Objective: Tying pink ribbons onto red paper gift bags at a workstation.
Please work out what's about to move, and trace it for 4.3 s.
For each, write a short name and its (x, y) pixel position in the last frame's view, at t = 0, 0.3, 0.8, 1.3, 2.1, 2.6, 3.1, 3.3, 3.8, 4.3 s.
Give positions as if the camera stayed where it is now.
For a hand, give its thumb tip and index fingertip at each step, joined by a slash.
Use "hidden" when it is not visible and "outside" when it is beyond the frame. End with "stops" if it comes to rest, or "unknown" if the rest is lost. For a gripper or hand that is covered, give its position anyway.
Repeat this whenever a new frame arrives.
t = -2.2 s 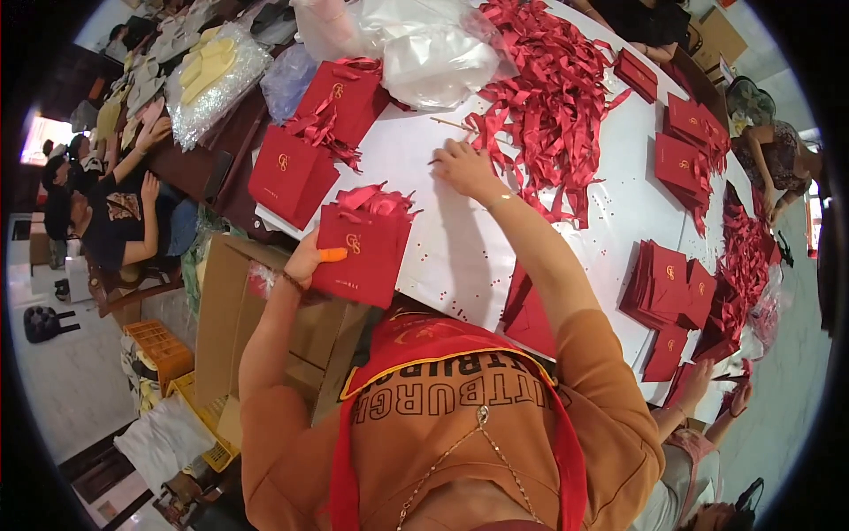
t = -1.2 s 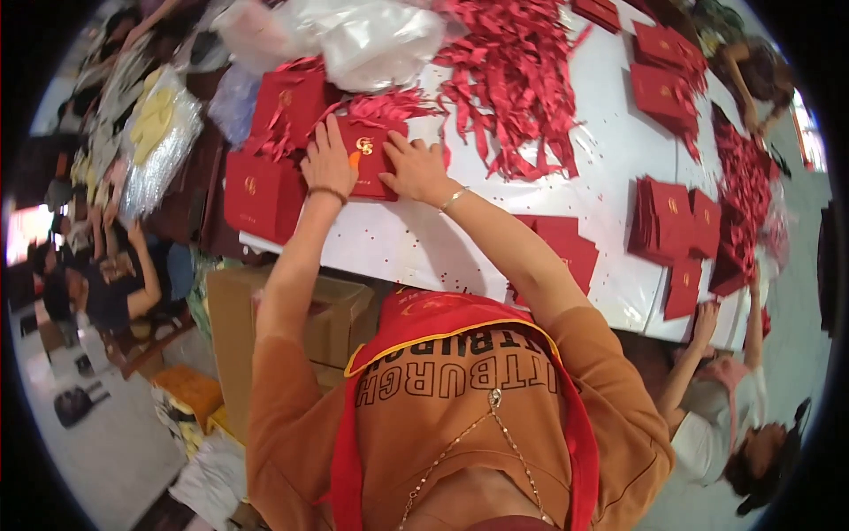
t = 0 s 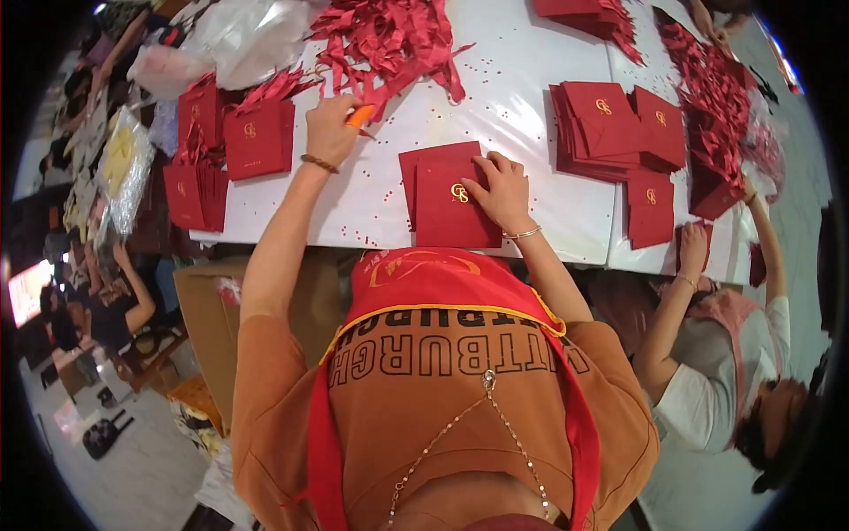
red paper gift bag: (455, 203) (447, 197) (438, 197) (436, 201) (445, 203) (446, 205) (443, 206) (443, 211) stops
pink ribbon: (382, 97) (347, 146) (352, 151) (316, 179) (329, 210) (334, 215) (334, 215) (340, 211) (333, 210) (381, 194)
left hand: (367, 109)/(363, 101) (300, 109)/(305, 94) (315, 170)/(319, 167) (398, 103)/(396, 99) (419, 175)/(423, 168) (423, 172)/(422, 167) (421, 171)/(419, 168) (426, 174)/(426, 169) (428, 175)/(419, 163) (421, 178)/(414, 180)
right hand: (465, 184)/(475, 159) (458, 177)/(471, 154) (440, 184)/(453, 148) (437, 197)/(449, 160) (441, 176)/(441, 159) (443, 176)/(440, 156) (439, 177)/(435, 159) (441, 176)/(435, 160) (439, 181)/(437, 164) (434, 193)/(433, 181)

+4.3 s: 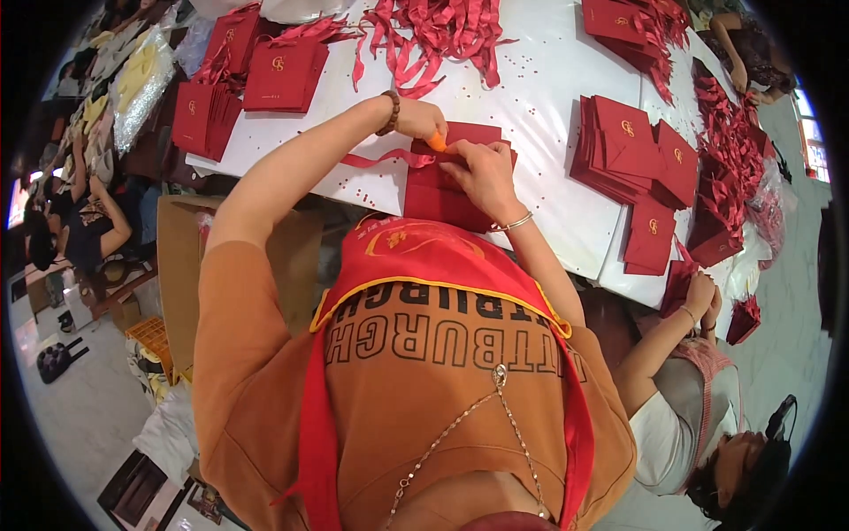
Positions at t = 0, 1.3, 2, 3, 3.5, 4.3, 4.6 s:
pink ribbon: (391, 157) (379, 141) (450, 136) (394, 162) (396, 164) (399, 192) (401, 190)
left hand: (436, 149)/(428, 151) (306, 158)/(312, 140) (442, 149)/(434, 144) (464, 158)/(465, 153) (459, 163)/(463, 151) (464, 156)/(454, 157) (465, 158)/(459, 158)
right hand: (447, 165)/(449, 153) (448, 155)/(458, 143) (480, 168)/(489, 149) (475, 169)/(480, 155) (476, 169)/(475, 156) (472, 177)/(475, 163) (471, 175)/(476, 163)

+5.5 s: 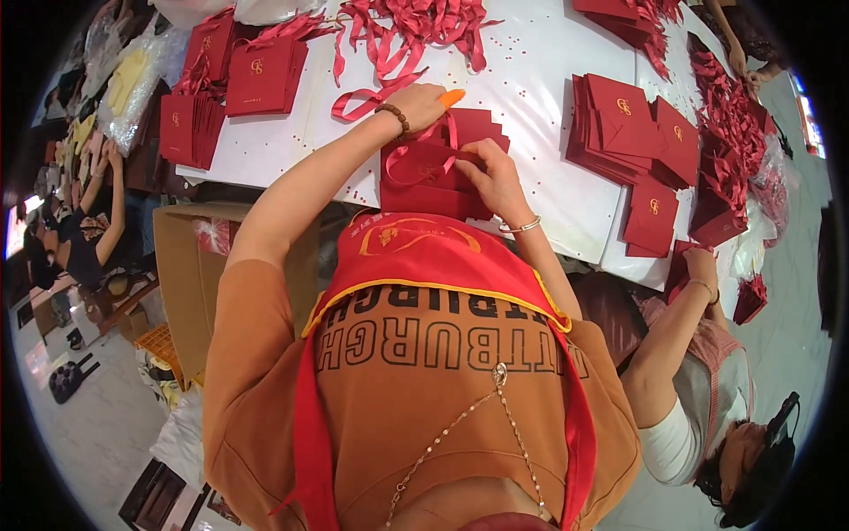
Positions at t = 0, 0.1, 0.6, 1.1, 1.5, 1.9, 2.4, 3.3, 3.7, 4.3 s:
red paper gift bag: (430, 178) (430, 179) (426, 182) (425, 179) (438, 169) (456, 157) (451, 165) (449, 175) stops
pink ribbon: (402, 153) (402, 153) (404, 158) (448, 136) (478, 111) (501, 99) (465, 96) (452, 100) stops
pink ribbon: (362, 101) (362, 101) (362, 101) (362, 101) (362, 101) (362, 101) (374, 97) (395, 113) stops
left hand: (462, 95)/(439, 109) (458, 94)/(438, 107) (471, 105)/(464, 118) (461, 90)/(456, 98) (438, 82)/(454, 71) (421, 121)/(408, 93) (357, 74)/(361, 53) (420, 136)/(426, 133) (428, 139)/(426, 135) (431, 140)/(424, 141)
right hand: (460, 164)/(464, 151) (459, 166)/(464, 153) (461, 173)/(465, 163) (460, 174)/(464, 165) (482, 157)/(486, 148) (539, 113)/(524, 108) (451, 148)/(450, 134) (449, 146)/(458, 130) (446, 147)/(453, 128) (449, 149)/(450, 128)

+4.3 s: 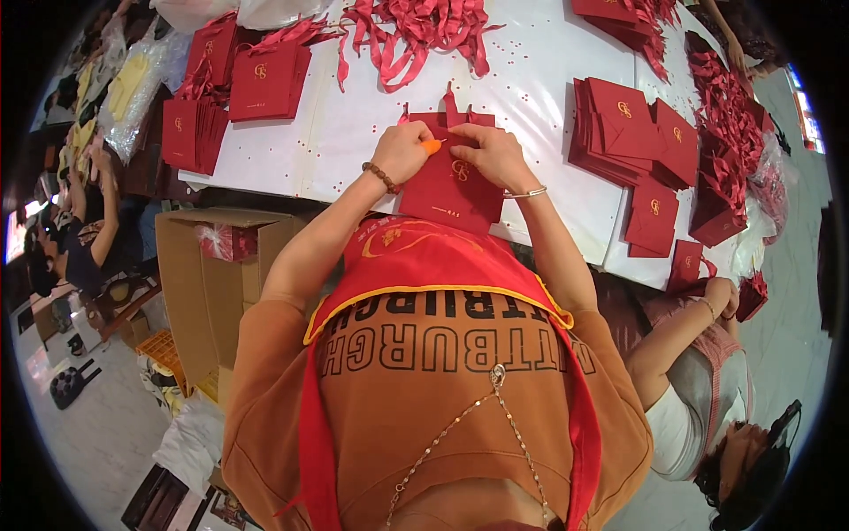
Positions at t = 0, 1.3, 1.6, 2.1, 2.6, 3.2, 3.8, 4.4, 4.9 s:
red paper gift bag: (454, 179) (444, 179) (449, 177) (443, 179) (440, 178) (445, 181) (433, 187) (427, 180) (427, 181)
pink ribbon: (451, 106) (448, 110) (452, 101) (443, 94) (442, 98) (440, 101) (441, 99) (437, 95) hidden
pink ribbon: (405, 118) (395, 146) (411, 159) (404, 164) (458, 139) (395, 158) (399, 155) (409, 162) (418, 156)
left hand: (436, 144)/(429, 146) (427, 93)/(414, 97) (411, 105)/(394, 102) (438, 126)/(447, 120) (452, 143)/(454, 137) (457, 153)/(458, 148) (463, 152)/(466, 146) (446, 142)/(437, 146) (438, 97)/(433, 108)
right hand: (454, 153)/(455, 133) (440, 154)/(442, 141) (443, 151)/(451, 138) (455, 155)/(457, 137) (471, 157)/(477, 141) (471, 158)/(474, 143) (471, 158)/(473, 148) (460, 159)/(459, 143) (456, 161)/(457, 148)

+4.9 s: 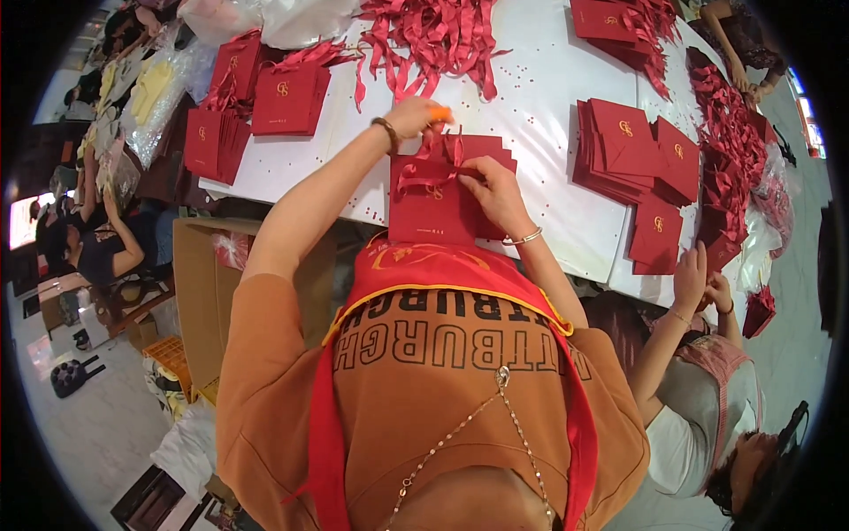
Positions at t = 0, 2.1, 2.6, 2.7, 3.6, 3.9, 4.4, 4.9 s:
red paper gift bag: (435, 199) (410, 156) (290, 96) (295, 96) (282, 95) stops
pink ribbon: (427, 175) (435, 105) (313, 57) (320, 58) hidden hidden hidden hidden
red paper gift bag: (488, 149) (488, 149) (455, 186) (459, 185) (465, 187) (462, 185) (460, 187) (460, 195)
pink ribbon: hidden hidden hidden hidden (362, 96) (350, 120) (393, 150) (397, 186)
left hand: (447, 120)/(443, 131) (396, 138)/(385, 123) (277, 89)/(265, 79) (281, 93)/(274, 81) (374, 162)/(375, 155) (403, 152)/(406, 147) (428, 244)/(426, 245) (404, 154)/(404, 154)
right hand: (464, 181)/(465, 168) (447, 126)/(454, 119) (463, 151)/(461, 148) (466, 154)/(466, 150) (486, 160)/(486, 153) (477, 156)/(478, 147) (462, 175)/(472, 153) (454, 167)/(462, 153)

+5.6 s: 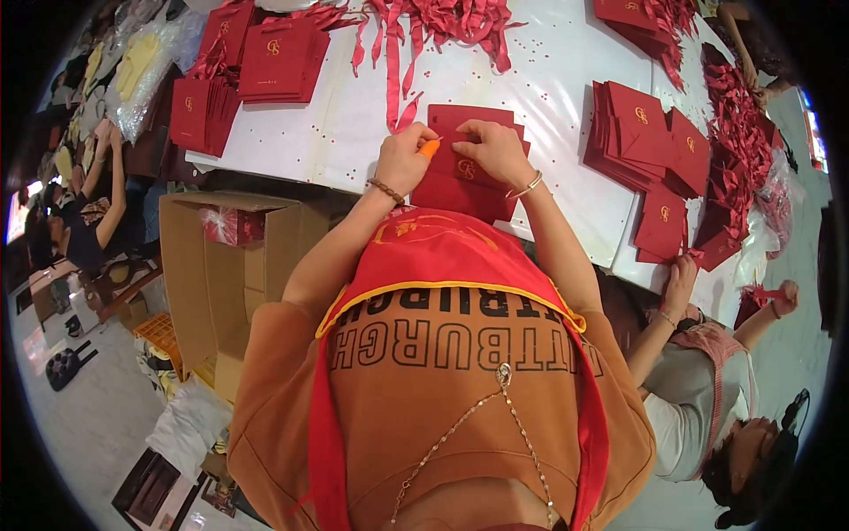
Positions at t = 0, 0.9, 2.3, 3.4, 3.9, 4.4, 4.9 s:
pink ribbon: (405, 113) (407, 105) (424, 146) (403, 139) (452, 103) (459, 111) (455, 117)
left hand: (433, 142)/(433, 139) (448, 147)/(449, 142) (464, 93)/(462, 98) (382, 95)/(387, 92) (442, 118)/(453, 115) (453, 135)/(461, 127) (463, 155)/(463, 150)
right hand: (455, 146)/(459, 132) (458, 148)/(459, 137) (464, 159)/(461, 146) (466, 150)/(460, 133) (464, 149)/(467, 131) (493, 160)/(501, 146) (489, 161)/(496, 148)

